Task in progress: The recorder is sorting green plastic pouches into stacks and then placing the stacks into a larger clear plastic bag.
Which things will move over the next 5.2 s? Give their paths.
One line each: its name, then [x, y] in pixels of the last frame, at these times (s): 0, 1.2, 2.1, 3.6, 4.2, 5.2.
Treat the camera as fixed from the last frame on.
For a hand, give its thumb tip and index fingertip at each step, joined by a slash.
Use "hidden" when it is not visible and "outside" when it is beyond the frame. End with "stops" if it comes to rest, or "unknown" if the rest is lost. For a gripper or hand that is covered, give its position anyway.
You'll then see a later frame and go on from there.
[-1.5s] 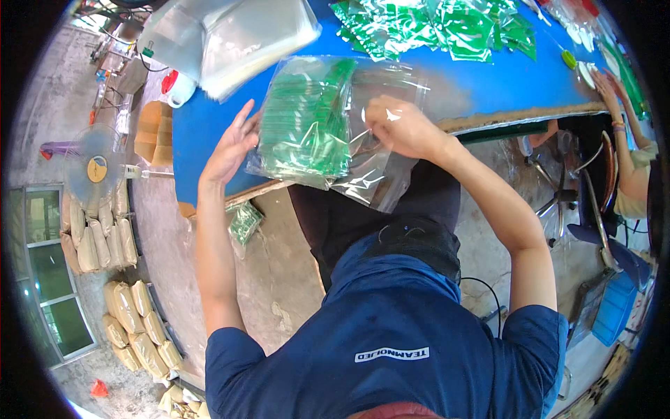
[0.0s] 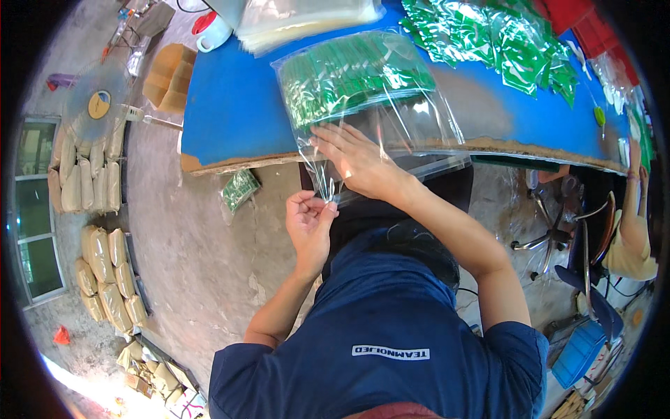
large clear plastic bag of green pouches: [361, 103] [338, 106] [328, 109] [264, 111] stops
stack of green pouches: hidden hidden hidden hidden [387, 133] [359, 181]
left hand: [333, 206]/[314, 193] [339, 217]/[324, 210] [344, 222]/[334, 218] [354, 172]/[355, 169] [388, 160]/[390, 154] [372, 198]/[360, 172]
right hand: [335, 160]/[313, 141] [315, 153]/[306, 146] [311, 114]/[305, 129] [463, 131]/[485, 93] [460, 117]/[480, 85] [410, 153]/[408, 135]

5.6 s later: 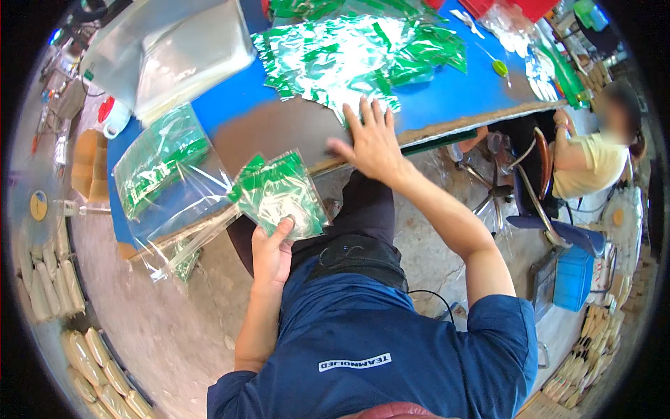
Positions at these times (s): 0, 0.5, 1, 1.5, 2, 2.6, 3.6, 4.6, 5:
stack of green pouches: [278, 196] [287, 180] [284, 182] [275, 203] [282, 186] [283, 195] [274, 193] [283, 183] [300, 195]
green and clear pouch: hidden hidden [357, 108] [305, 136] hidden hidden hidden hidden hidden
green and clear pouch: hidden hidden hidden [418, 79] [418, 79] [418, 79] [418, 79] [418, 79] [365, 137]
left hand: [290, 218]/[280, 198] [296, 203]/[294, 189] [289, 202]/[287, 186] [283, 230]/[280, 210] [289, 213]/[273, 193] [287, 214]/[287, 198] [285, 217]/[287, 198] [294, 207]/[290, 188] [310, 229]/[297, 194]
right hand: [333, 140]/[349, 106] [345, 74]/[359, 57] [322, 144]/[336, 123] [310, 179]/[310, 157] [323, 124]/[326, 110] [321, 119]/[341, 87] [337, 184]/[313, 164] [331, 180]/[324, 160] [372, 163]/[365, 131]

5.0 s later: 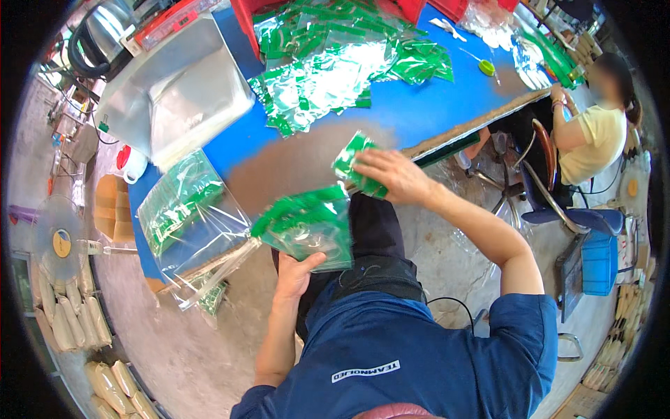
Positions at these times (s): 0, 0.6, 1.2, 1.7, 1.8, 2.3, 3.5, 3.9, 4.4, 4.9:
stack of green pouches: [309, 225] [283, 227] [280, 235] [282, 229] [282, 230] [280, 230] [295, 212] [276, 230] [275, 242] [279, 239]
green and clear pouch: hidden hidden [291, 146] [307, 151] [296, 179] [290, 182] hidden hidden hidden hidden
green and clear pouch: hidden hidden hidden hidden hidden hidden hidden hidden [282, 162] [314, 183]
left hand: [321, 255]/[307, 225] [302, 262]/[282, 235] [291, 258]/[292, 233] [283, 250]/[288, 231] [285, 249]/[290, 230] [290, 254]/[286, 235] [305, 235]/[302, 218] [297, 254]/[285, 234] [287, 270]/[286, 244] [286, 265]/[282, 245]
right hand: [373, 186]/[361, 157] [319, 89]/[318, 61] [324, 158]/[318, 124] [336, 182]/[329, 158] [333, 202]/[324, 186] [326, 210]/[317, 194] [307, 164]/[296, 155] [315, 197]/[305, 187] [299, 196]/[294, 173] [330, 190]/[316, 179]

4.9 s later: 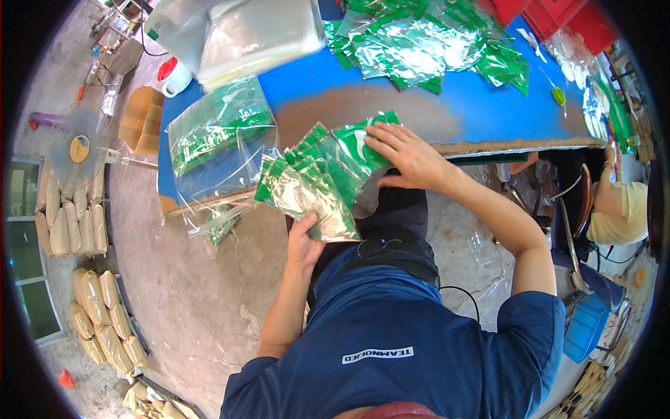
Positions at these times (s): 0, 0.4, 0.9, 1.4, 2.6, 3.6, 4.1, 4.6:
stack of green pouches: [312, 186] [333, 174] [329, 112] [346, 108] [328, 115] [307, 184] [319, 186] [326, 184]
green and clear pouch: [368, 141] [409, 204] hidden hidden hidden hidden hidden hidden
left hand: [312, 215]/[312, 194] [333, 193]/[333, 172] [349, 148]/[334, 119] [359, 143]/[325, 89] [344, 135]/[327, 114] [301, 211]/[315, 183] [310, 215]/[322, 188] [307, 217]/[322, 190]
right hand: [383, 154]/[373, 138] [409, 162]/[396, 158] [368, 135]/[389, 62] [359, 142]/[374, 85] [378, 79]/[405, 50] [357, 164]/[349, 145] [368, 151]/[356, 124] [379, 159]/[378, 125]

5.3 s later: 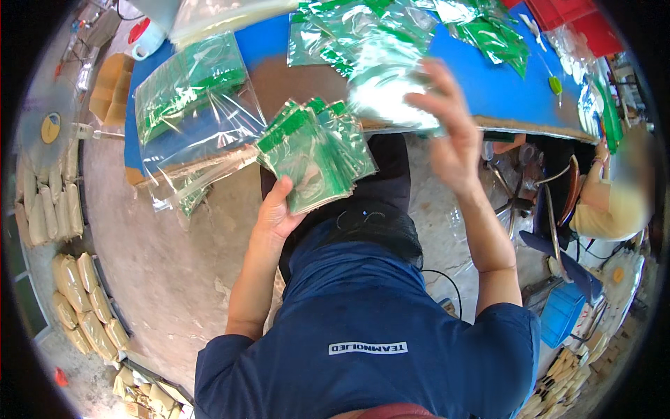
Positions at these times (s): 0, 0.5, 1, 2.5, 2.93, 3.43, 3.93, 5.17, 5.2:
large clear plastic bag of green pouches: [197, 110] [197, 110] [197, 110] [197, 110] [197, 110] [197, 110] [201, 96] [250, 103] [253, 98]
stack of green pouches: [314, 154] [307, 155] [324, 73] [328, 120] [328, 152] [350, 70] [288, 138] [247, 88] [246, 85]
green and clear pouch: [392, 89] [400, 19] hidden hidden hidden hidden hidden hidden hidden
left hand: [289, 180]/[306, 158] [289, 188]/[299, 161] [326, 108]/[295, 51] [325, 159]/[323, 91] [314, 151]/[274, 97] [163, 165]/[164, 130] [194, 122]/[191, 116] [179, 80]/[199, 73] [180, 76]/[198, 69]
right hand: [419, 129]/[400, 108] [351, 45]/[351, 24] [336, 113]/[347, 38] [365, 115]/[309, 151] [335, 169]/[351, 92] [353, 93]/[389, 45] [302, 136]/[285, 104] [239, 66]/[248, 54] [240, 61]/[245, 50]

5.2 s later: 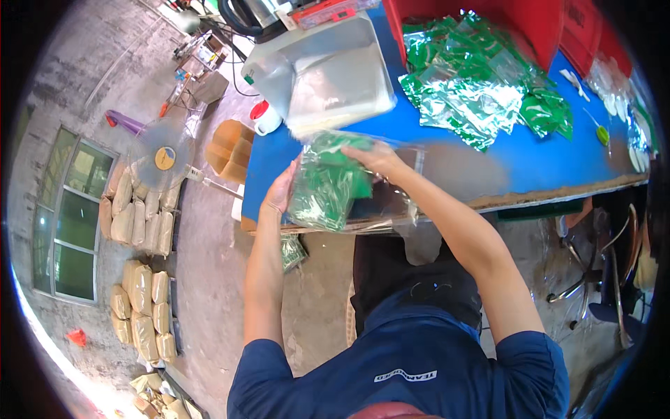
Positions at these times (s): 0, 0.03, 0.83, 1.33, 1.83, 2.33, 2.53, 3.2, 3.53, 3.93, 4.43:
large clear plastic bag of green pouches: [348, 183] [350, 179] [376, 172] [382, 172] [385, 181] [388, 173] [376, 168] stops
stack of green pouches: [345, 171] [344, 168] [360, 179] [367, 186] hidden hidden hidden hidden hidden hidden hidden
left hand: [292, 156]/[307, 153] [293, 154]/[306, 150] [340, 167]/[331, 142] [340, 182]/[333, 162] [355, 174]/[334, 152] [352, 161]/[331, 125] [331, 201]/[298, 180] [349, 254]/[335, 241] [341, 257]/[330, 248] [299, 197]/[287, 189] [349, 255]/[326, 238]
right hand: [339, 153]/[345, 143] [340, 150]/[343, 140] [376, 182]/[393, 144] [388, 173]/[405, 150] [391, 189]/[393, 162] [372, 212]/[366, 203] [371, 220]/[361, 208] [348, 223]/[334, 209] [355, 254]/[350, 247] [362, 254]/[363, 249] [360, 251]/[357, 244]

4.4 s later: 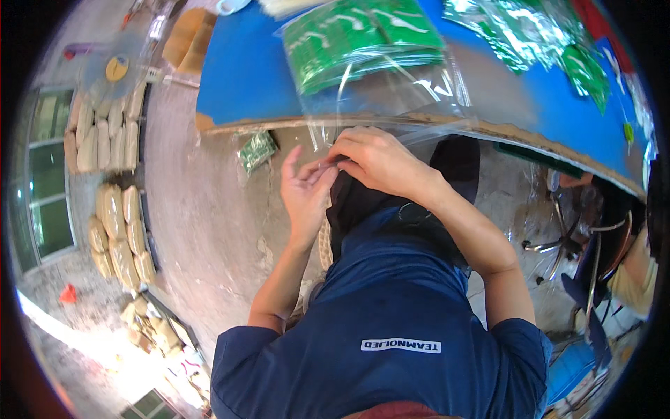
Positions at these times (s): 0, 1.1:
left hand: [329, 168]/[300, 144] [386, 47]/[386, 18]
right hand: [344, 165]/[340, 156] [439, 179]/[444, 177]

